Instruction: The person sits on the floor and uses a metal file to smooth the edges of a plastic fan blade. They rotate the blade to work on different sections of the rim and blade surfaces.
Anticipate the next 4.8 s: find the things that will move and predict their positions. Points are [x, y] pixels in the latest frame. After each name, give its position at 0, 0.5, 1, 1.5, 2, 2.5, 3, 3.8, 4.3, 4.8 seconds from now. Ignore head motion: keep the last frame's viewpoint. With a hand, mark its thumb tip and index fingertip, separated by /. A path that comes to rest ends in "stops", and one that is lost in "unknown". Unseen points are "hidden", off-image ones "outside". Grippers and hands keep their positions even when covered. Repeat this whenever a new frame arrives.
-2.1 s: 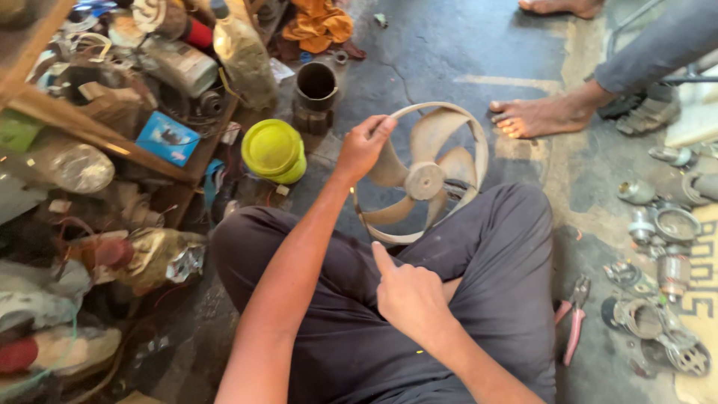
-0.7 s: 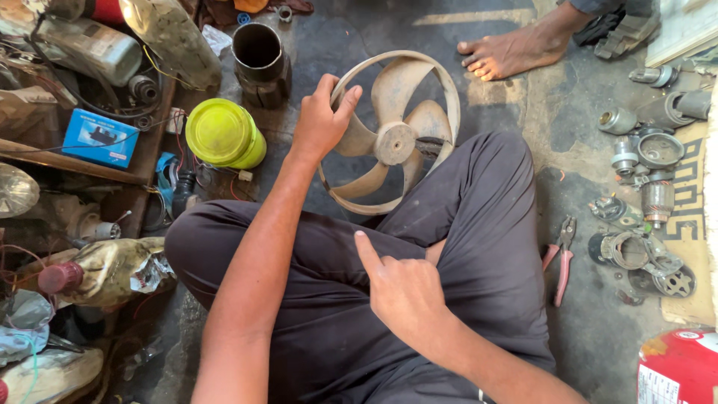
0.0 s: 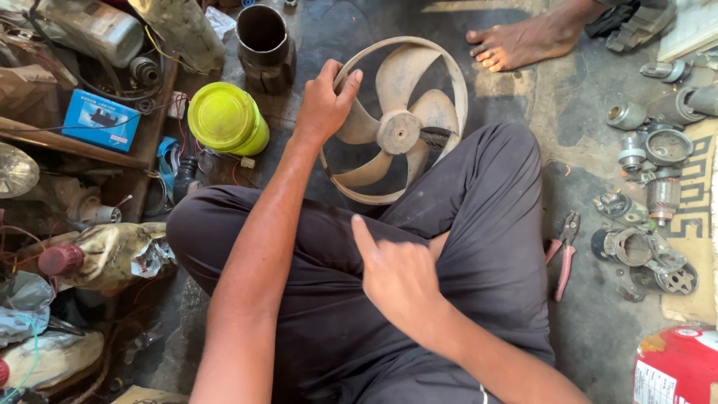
right hand: [373, 255]/[358, 216] [368, 247]/[354, 206] [369, 237]/[355, 194] [372, 242]/[355, 200] [372, 239]/[356, 202] [373, 239]/[356, 199] [373, 242]/[356, 204] [380, 244]/[363, 209] [370, 228]/[353, 191] [373, 237]/[355, 200]

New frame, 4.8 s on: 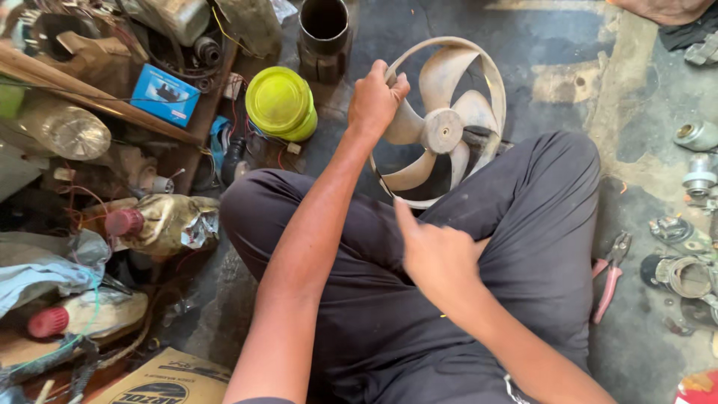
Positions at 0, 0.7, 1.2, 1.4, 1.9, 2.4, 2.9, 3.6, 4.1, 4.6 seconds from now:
flat metal file with yellow tip: [386, 187] [385, 185] [390, 195] [372, 207] [400, 199] [389, 183] [386, 175] [383, 171] [384, 172] [389, 182]
left hand: [408, 75]/[391, 76] [413, 75]/[396, 73] [409, 73]/[392, 72] [418, 71]/[400, 68] [439, 89]/[411, 69] [428, 95]/[400, 53] [429, 96]/[414, 41] [432, 97]/[415, 46] [429, 95]/[414, 43] [425, 96]/[408, 43]
right hand: [416, 241]/[402, 202] [414, 226]/[400, 192] [426, 240]/[409, 202] [404, 260]/[386, 227] [432, 253]/[424, 214] [416, 223]/[402, 191] [414, 212]/[395, 177] [413, 206]/[393, 173] [410, 204]/[392, 171] [421, 222]/[402, 188]

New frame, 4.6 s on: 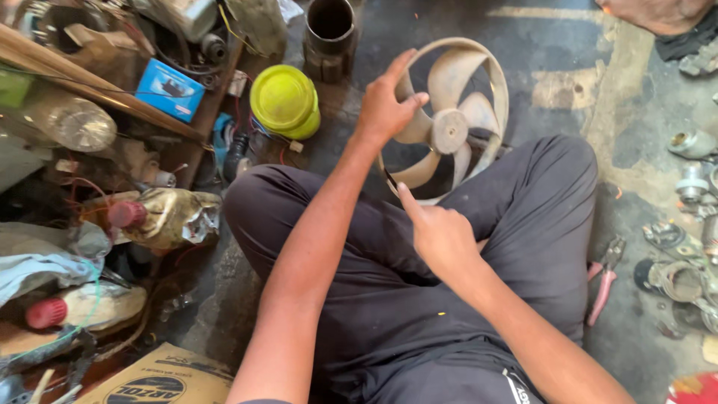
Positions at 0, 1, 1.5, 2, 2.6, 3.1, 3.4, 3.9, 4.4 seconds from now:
beige plastic fan blade: [449, 130] [449, 127] [452, 125] [453, 125] [449, 127] [452, 127] [452, 128] [436, 144] [423, 146]
flat metal file with yellow tip: [392, 181] [398, 190] [399, 185] [392, 167] [400, 182] [404, 186] [461, 187] [423, 178] [417, 177]
left hand: [428, 97]/[413, 45] [428, 95]/[411, 44] [430, 93]/[418, 44] [428, 94]/[415, 45] [431, 89]/[419, 37] [434, 93]/[422, 41] [433, 98]/[423, 42] [443, 84]/[437, 50] [400, 81]/[391, 68]
right hand: [422, 220]/[405, 186] [430, 242]/[412, 204] [431, 232]/[416, 195] [417, 203]/[401, 169] [430, 216]/[408, 182] [441, 230]/[423, 198] [479, 234]/[472, 196] [445, 223]/[441, 187] [440, 209]/[430, 181]

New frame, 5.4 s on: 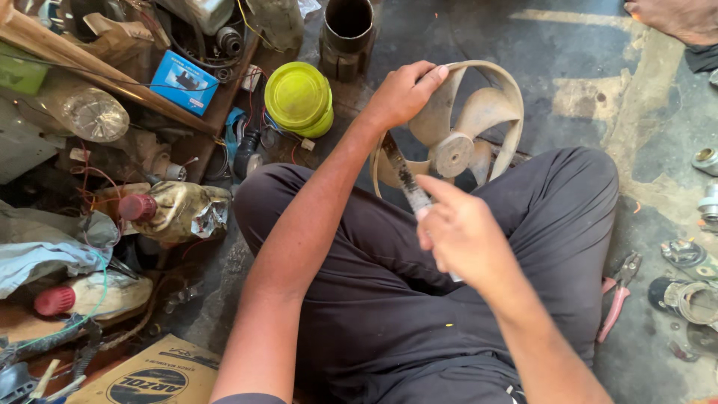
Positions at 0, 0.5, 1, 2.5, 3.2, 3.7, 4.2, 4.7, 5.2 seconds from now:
flat metal file with yellow tip: [412, 190] [389, 178] [386, 169] [396, 173] [396, 161] [390, 161] [393, 163] [392, 171] [386, 180]
left hand: [444, 69]/[438, 70] [443, 67]/[439, 67] [440, 68]/[435, 69] [446, 73]/[437, 70] [452, 71]/[442, 76] [441, 67]/[430, 74] [445, 70]/[436, 76] [440, 70]/[432, 74] [435, 69]/[425, 76]
right hand: [422, 213]/[418, 180] [400, 221]/[399, 185] [399, 206]/[397, 174] [410, 208]/[407, 178] [406, 197]/[407, 165] [402, 199]/[403, 169] [401, 198]/[401, 168] [404, 216]/[403, 182] [400, 222]/[400, 188]

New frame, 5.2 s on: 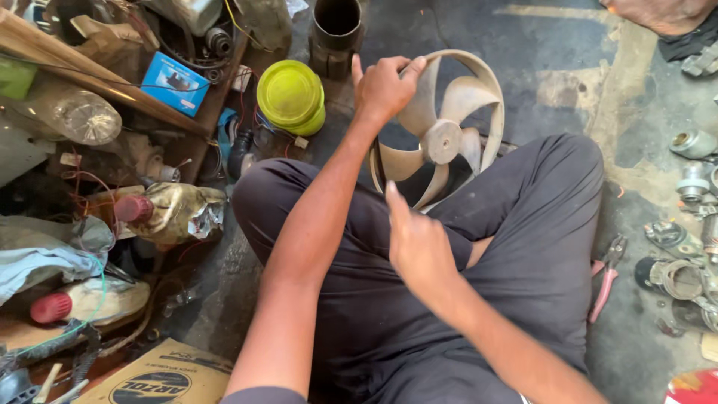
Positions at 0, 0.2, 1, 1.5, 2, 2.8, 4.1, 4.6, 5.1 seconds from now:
flat metal file with yellow tip: [381, 171] [376, 178] [384, 148] [383, 152] [386, 156] stops
left hand: [424, 61]/[414, 69] [438, 65]/[429, 67] [428, 60]/[433, 37] [424, 57]/[434, 44] [431, 62]/[442, 47] [419, 55]/[426, 43] [424, 55]/[431, 43] [429, 58]/[438, 44] [423, 55]/[431, 42]
right hand: [397, 211]/[396, 179] [381, 231]/[378, 194] [394, 187]/[396, 145] [398, 192]/[390, 157] [399, 201]/[398, 162] [402, 213]/[399, 176] [405, 200]/[401, 163] [407, 201]/[404, 164] [405, 208]/[402, 172]

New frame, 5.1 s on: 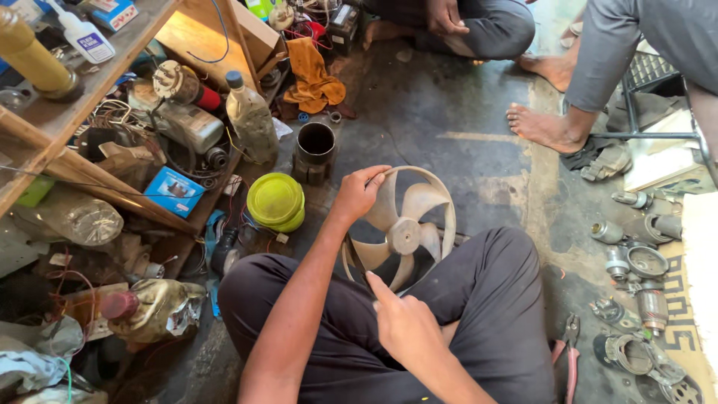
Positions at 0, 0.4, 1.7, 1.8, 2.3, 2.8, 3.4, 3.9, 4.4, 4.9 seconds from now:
beige plastic fan blade: [404, 235] [406, 235] [413, 236] [417, 239] [418, 241] [413, 239] [415, 240] [411, 237] [415, 236] [418, 237]
flat metal file with yellow tip: [357, 260] [359, 255] [367, 256] [366, 245] [365, 246] [359, 243] [360, 246] [355, 243] [358, 243] [365, 241]
left hand: [383, 175]/[389, 166] [385, 176]/[388, 167] [398, 179]/[404, 169] [404, 185]/[409, 175] [405, 185]/[410, 174] [402, 182]/[407, 171] [402, 183]/[407, 173] [398, 181]/[402, 170] [402, 183]/[408, 173] [406, 182]/[414, 170]
right hand: [376, 303]/[371, 269] [374, 298]/[371, 265] [383, 291]/[378, 260] [373, 271]/[370, 242] [369, 269]/[365, 240] [368, 265]/[363, 239] [371, 269]/[366, 245] [364, 266]/[357, 239] [365, 260]/[358, 238] [375, 267]/[369, 240]

